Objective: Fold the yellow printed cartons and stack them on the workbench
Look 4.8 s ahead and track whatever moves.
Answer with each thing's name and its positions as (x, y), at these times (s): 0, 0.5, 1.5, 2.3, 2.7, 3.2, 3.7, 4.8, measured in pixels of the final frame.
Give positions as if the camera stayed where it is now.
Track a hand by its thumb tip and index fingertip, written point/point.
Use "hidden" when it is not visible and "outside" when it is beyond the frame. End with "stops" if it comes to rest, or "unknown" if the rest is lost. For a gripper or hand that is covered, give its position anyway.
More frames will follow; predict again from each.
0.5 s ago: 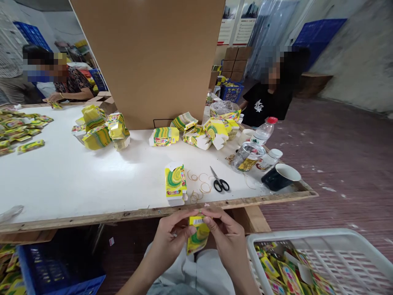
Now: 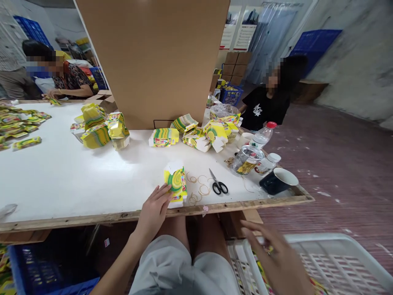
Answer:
yellow printed carton: (175, 182) (182, 189) (182, 222) (190, 220) (193, 236) (191, 228) (195, 232) hidden
left hand: (172, 198)/(176, 191) (175, 203)/(176, 188) (180, 214)/(187, 220) (188, 212)/(190, 210) (188, 233)/(189, 206) (188, 228)/(189, 206) (192, 230)/(192, 204) (174, 201)/(182, 198)

